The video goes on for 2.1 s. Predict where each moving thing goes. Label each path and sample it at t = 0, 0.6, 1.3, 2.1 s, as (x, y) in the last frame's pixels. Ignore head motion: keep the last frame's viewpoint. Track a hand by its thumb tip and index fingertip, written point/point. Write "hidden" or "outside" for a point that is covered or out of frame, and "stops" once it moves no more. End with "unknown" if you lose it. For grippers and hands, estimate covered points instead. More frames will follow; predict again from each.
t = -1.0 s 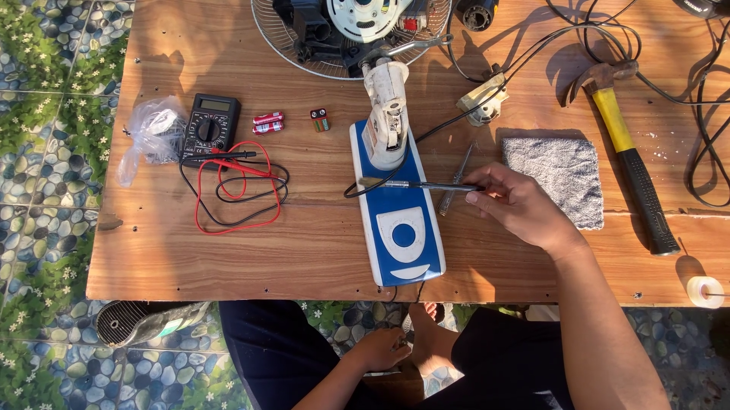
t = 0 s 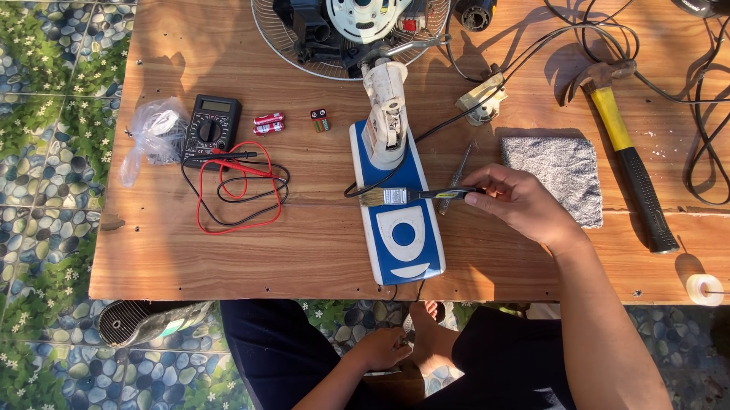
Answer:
right hand: (467, 199)/(461, 190) (477, 182)/(479, 218) (480, 192)/(470, 180) (482, 177)/(483, 209)

